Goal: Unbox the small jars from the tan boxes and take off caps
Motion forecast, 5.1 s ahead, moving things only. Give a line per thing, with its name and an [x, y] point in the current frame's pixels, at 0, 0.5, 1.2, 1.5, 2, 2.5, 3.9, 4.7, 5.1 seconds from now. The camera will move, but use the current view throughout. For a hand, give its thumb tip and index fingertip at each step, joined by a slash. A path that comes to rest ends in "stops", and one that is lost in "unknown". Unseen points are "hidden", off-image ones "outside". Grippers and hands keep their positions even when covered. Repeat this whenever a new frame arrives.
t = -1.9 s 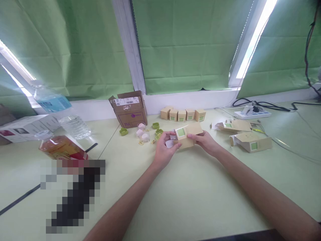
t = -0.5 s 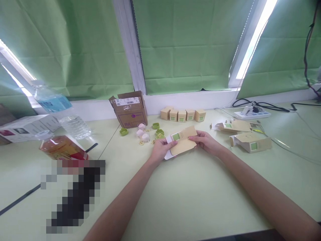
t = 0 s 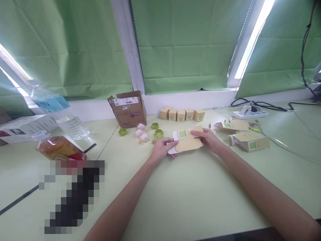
tan box with green label: [189, 139] [238, 118] [236, 121] stops
green plastic cap: [159, 136] [159, 136] [160, 138] [165, 138] [182, 143] [170, 139] [178, 139] [177, 145] [177, 146]
small pink jar: hidden hidden hidden hidden [186, 144] [174, 139] hidden [180, 144] [180, 146]
left hand: [179, 141]/[178, 142] [179, 143]/[177, 144] [166, 139]/[160, 131] [174, 138]/[168, 132] [179, 139]/[176, 143] [169, 134]/[166, 140] [184, 144]/[180, 134] [179, 149]/[184, 146] [179, 147]/[186, 145]
right hand: [191, 132]/[191, 132] [242, 113]/[259, 111] [187, 140]/[181, 136] [180, 148]/[178, 134] [177, 149]/[178, 139] [180, 145]/[182, 136] [182, 142]/[182, 140] [181, 147]/[179, 146] [180, 149]/[177, 146]

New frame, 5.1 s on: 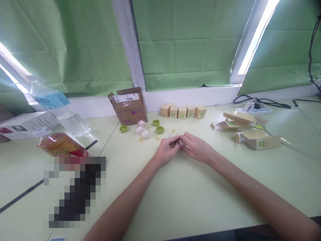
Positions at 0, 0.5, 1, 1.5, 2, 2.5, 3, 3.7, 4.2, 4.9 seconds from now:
small pink jar: [182, 143] [183, 140] [181, 129] [176, 132] stops
left hand: [181, 144]/[187, 142] [182, 142]/[183, 136] [185, 145]/[186, 141] [185, 146]/[187, 142] [176, 137]/[178, 133] [183, 138]/[179, 132] [178, 136]/[179, 131] stops
right hand: [181, 146]/[178, 143] [183, 143]/[181, 141] [181, 131]/[180, 125] [177, 134]/[175, 126] [180, 144]/[177, 132] [180, 144]/[175, 131] [183, 136]/[180, 138] [184, 137]/[182, 140] [184, 138]/[183, 142] [182, 137]/[180, 138]

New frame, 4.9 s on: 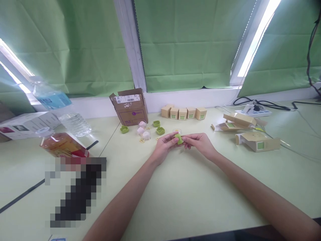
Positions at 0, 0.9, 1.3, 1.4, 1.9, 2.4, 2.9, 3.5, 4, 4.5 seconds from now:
green plastic cap: [179, 139] [178, 137] [185, 141] [185, 140] [186, 142] [185, 141] [187, 139] [189, 132] [188, 134] [169, 133]
small yellow plastic piece: hidden hidden hidden hidden hidden hidden [180, 141] [164, 138] hidden hidden
left hand: [179, 139]/[180, 133] [181, 138]/[179, 137] [189, 146]/[181, 142] [189, 147]/[182, 140] [189, 148]/[187, 146] [185, 145]/[187, 144] [183, 143]/[181, 146] [167, 138]/[165, 137] [172, 138]/[171, 133] [169, 136]/[171, 132]
right hand: [183, 138]/[180, 139] [178, 143]/[176, 140] [181, 147]/[178, 137] [183, 146]/[180, 137] [181, 149]/[178, 140] [180, 147]/[179, 139] [182, 144]/[182, 136] [184, 136]/[188, 129] [182, 139]/[187, 131] [165, 137]/[164, 135]

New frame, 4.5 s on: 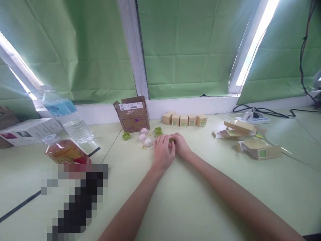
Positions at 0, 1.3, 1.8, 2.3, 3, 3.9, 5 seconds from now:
green plastic cap: [171, 140] [161, 135] stops
tan box with green label: [184, 120] [184, 139] [187, 139] [180, 144] [181, 143] [177, 144] [183, 146]
left hand: [172, 143]/[174, 139] [176, 145]/[172, 133] [182, 152]/[182, 137] [182, 149]/[178, 133] [182, 146]/[182, 140] [179, 151]/[176, 135] [178, 150]/[182, 138]
right hand: [168, 143]/[167, 142] [181, 141]/[182, 127] [181, 143]/[187, 129] [184, 152]/[177, 134] [182, 148]/[178, 134] [182, 149]/[174, 138] [184, 152]/[177, 143]

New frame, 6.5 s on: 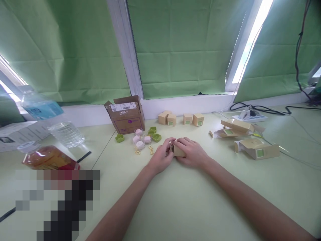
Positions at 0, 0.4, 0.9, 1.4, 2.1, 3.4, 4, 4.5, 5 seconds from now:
tan box with green label: [178, 150] [182, 150] [183, 147] [182, 147] [181, 145] [188, 135] [180, 139] stops
left hand: [173, 152]/[176, 140] [172, 150]/[175, 140] [170, 143]/[171, 139] [172, 146]/[176, 145] [175, 147]/[176, 142] [166, 141]/[165, 138] [178, 149]/[175, 142] [179, 149]/[174, 139] [178, 151]/[172, 146]
right hand: [179, 154]/[172, 145] [183, 155]/[174, 144] [181, 153]/[177, 140] [180, 153]/[176, 140] [180, 152]/[176, 139] [190, 131]/[189, 134] [185, 134]/[183, 136] [184, 135]/[184, 136] [182, 137]/[183, 136]

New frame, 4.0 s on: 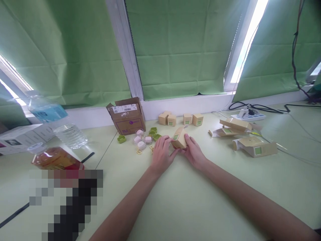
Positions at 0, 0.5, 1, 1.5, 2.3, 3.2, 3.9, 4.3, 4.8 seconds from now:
left hand: [178, 148]/[175, 141] [179, 148]/[174, 139] [178, 150]/[172, 145] [178, 151]/[172, 148] [179, 150]/[172, 150] [179, 149]/[173, 151] [184, 152]/[178, 149] [180, 152]/[180, 154] [177, 146]/[171, 142]
right hand: [185, 133]/[183, 135] [184, 134]/[184, 135] [181, 137]/[183, 136] [181, 137]/[183, 137] [181, 138]/[182, 135] [182, 136]/[184, 136] [190, 132]/[187, 132] [184, 135]/[182, 133] [178, 145]/[180, 136]

